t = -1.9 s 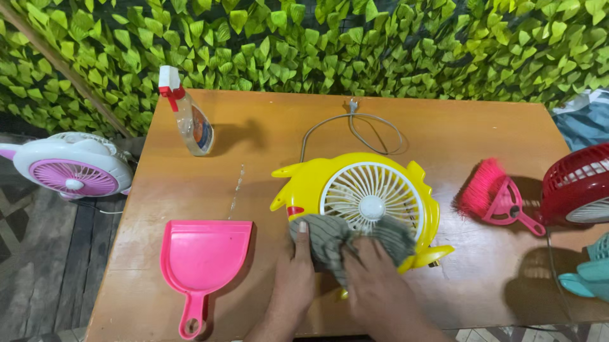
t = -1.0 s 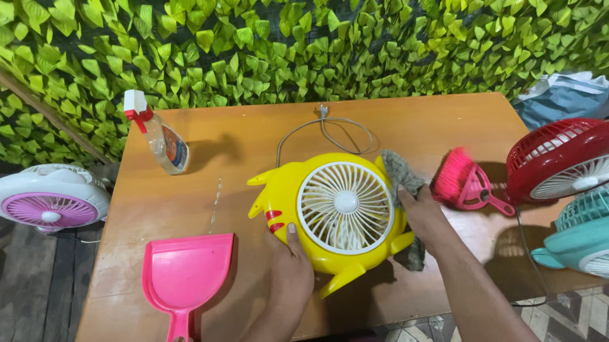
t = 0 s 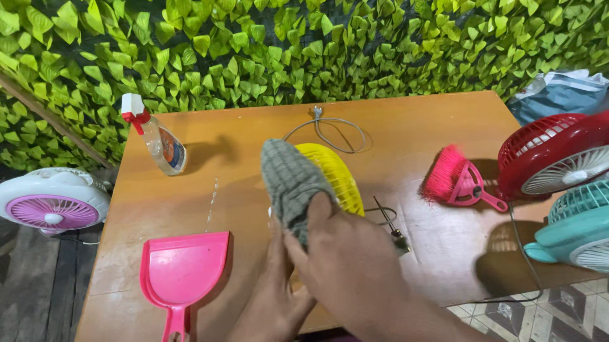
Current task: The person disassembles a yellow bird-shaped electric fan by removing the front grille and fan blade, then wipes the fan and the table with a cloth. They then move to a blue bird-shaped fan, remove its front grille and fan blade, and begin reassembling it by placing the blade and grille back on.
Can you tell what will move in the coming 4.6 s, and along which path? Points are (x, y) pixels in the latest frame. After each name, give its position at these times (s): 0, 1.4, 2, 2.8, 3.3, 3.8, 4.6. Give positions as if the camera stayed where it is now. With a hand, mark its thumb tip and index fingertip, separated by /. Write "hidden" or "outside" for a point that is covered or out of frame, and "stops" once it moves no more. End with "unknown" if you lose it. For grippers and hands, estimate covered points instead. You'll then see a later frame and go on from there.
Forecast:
yellow character-shaped fan: (328, 190) (246, 238) (247, 240) (263, 237) (254, 259) (265, 250) (278, 227)
gray-green checked cloth: (295, 185) (322, 216) (290, 262) (337, 240) (216, 196) (307, 185) (287, 302)
left hand: (327, 273)/(283, 212) (210, 278)/(217, 267) (212, 279)/(221, 272) (230, 271)/(234, 268) (223, 282)/(226, 276) (228, 286)/(236, 279) (246, 281)/(269, 279)
right hand: (287, 238)/(321, 220) (329, 222)/(335, 220) (304, 279)/(303, 252) (334, 231)/(346, 223) (208, 206)/(224, 196) (315, 186)/(319, 186) (299, 325)/(287, 303)

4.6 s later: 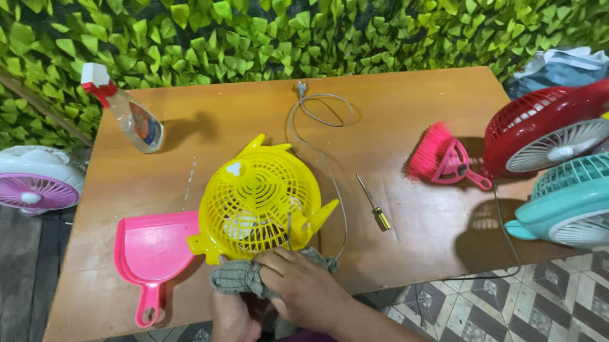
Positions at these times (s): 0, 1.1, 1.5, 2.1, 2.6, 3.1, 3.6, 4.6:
yellow character-shaped fan: (259, 207) (258, 220) (264, 214) (243, 226) (98, 186) (227, 248) (45, 215) (176, 266)
gray-green checked cloth: (257, 276) (434, 229) stops
left hand: (227, 261)/(249, 258) (193, 256)/(187, 246) (223, 170)/(237, 191) (179, 215)/(204, 223) (46, 242)/(69, 219) (105, 275)/(130, 272) outside/(33, 250) (46, 319)/(77, 300)
right hand: (275, 300)/(262, 279) (359, 269)/(352, 227) (365, 228)/(363, 220) (366, 144)/(360, 133) (278, 307)/(282, 288) (288, 151)/(293, 143) (278, 335)/(293, 319) (248, 193)/(252, 186)

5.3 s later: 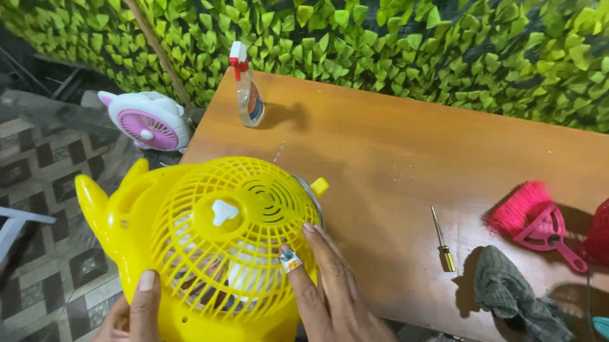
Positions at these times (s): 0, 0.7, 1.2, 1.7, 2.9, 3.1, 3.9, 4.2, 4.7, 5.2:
yellow character-shaped fan: (219, 242) (15, 223) (85, 174) (114, 175) (125, 160) stops
gray-green checked cloth: (514, 296) (514, 296) (514, 296) (514, 296) (514, 296) (514, 296) (548, 249) (347, 214) (275, 248) (291, 196)
pink dustpan: (232, 204) (232, 204) (232, 204) (232, 204) (232, 204) (232, 204) (260, 207) (316, 221) (188, 203) (205, 205)
left hand: (148, 280)/(155, 275) outside (46, 171)/(62, 181) (91, 167)/(96, 174) (265, 256)/(267, 231) (285, 253)/(279, 223) (251, 250)/(231, 236) (298, 271)/(292, 235) (170, 244)/(154, 227) (221, 239)/(184, 217)
right hand: (311, 292)/(301, 258) (357, 250)/(361, 225) (338, 257)/(348, 239) (323, 254)/(334, 236) (378, 271)/(395, 252) (400, 266)/(410, 251) (554, 261)/(578, 245) (346, 213)/(343, 194) (296, 267)/(283, 239) unknown

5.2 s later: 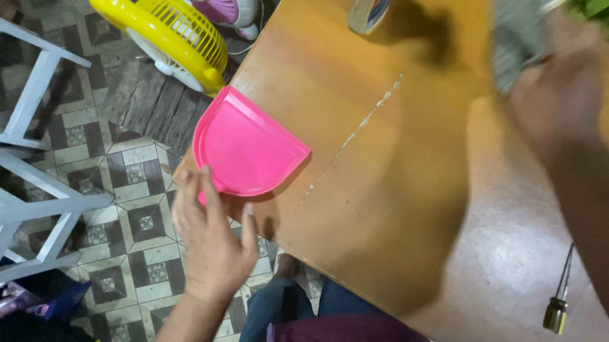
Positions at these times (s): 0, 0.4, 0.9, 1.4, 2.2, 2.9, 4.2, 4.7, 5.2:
gray-green checked cloth: (358, 181) (380, 135) (400, 161) (484, 185) outside outside (539, 265) (255, 299) (308, 335)
yellow-handled screwdriver: (559, 298) (559, 298) (559, 298) (559, 298) (559, 298) (546, 288) outside (214, 332) (233, 327)
left hand: (255, 211)/(215, 173) (354, 219)/(331, 178) (350, 224)/(335, 181) (349, 225)/(340, 184) (348, 228)/(338, 188) (518, 330)/(523, 321) outside/(209, 341) (215, 333)/(213, 321) (232, 335)/(230, 319)

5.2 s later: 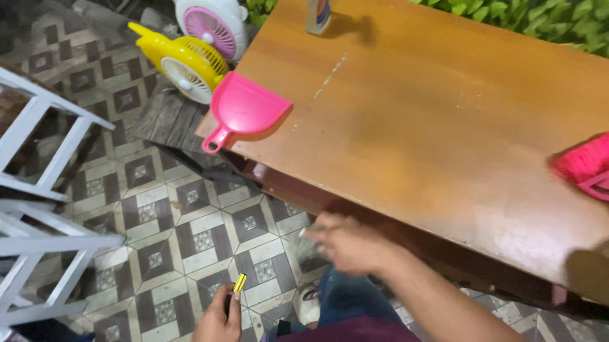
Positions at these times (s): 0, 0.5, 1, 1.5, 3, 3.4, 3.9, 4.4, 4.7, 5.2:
gray-green checked cloth: (306, 247) (477, 89) (356, 206) (428, 229) outside stops
yellow-handled screwdriver: (239, 284) (286, 248) (310, 182) (410, 170) (537, 235) (522, 236) stops
turquoise bird-shaped fan: hidden hidden hidden outside outside outside outside outside (510, 136) (431, 92)
left hand: (238, 295)/(235, 284) (285, 255)/(280, 244) (309, 191)/(305, 185) (403, 177)/(402, 166) (530, 244)/(533, 219) outside outside (504, 195)/(498, 162) (390, 131)/(388, 109) (356, 108)/(356, 82)
right hand: (322, 249)/(304, 232) (461, 111)/(487, 85) (366, 235)/(341, 231) (432, 255)/(417, 236) outside outside outside outside (605, 167)/(599, 172) (486, 126)/(498, 110)

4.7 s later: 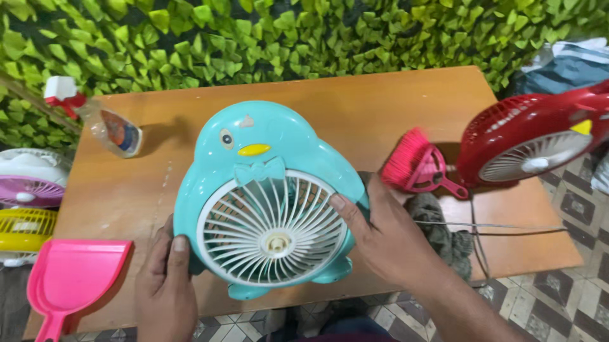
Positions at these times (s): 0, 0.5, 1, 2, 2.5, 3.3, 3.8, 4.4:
turquoise bird-shaped fan: (268, 201) (214, 179) (234, 175) stops
left hand: (182, 240)/(182, 214) (164, 218)/(157, 191) (184, 209)/(175, 181) (248, 227)/(236, 220) (359, 272)/(348, 228) (326, 255)/(342, 273) (254, 264)/(265, 251) (206, 290)/(217, 285)
right hand: (335, 197)/(352, 187) (273, 182)/(281, 160) (308, 195)/(318, 168) (505, 216)/(517, 209) (526, 233)/(532, 212) (450, 261)/(439, 243) (501, 147)/(499, 150) (390, 146)/(383, 151)

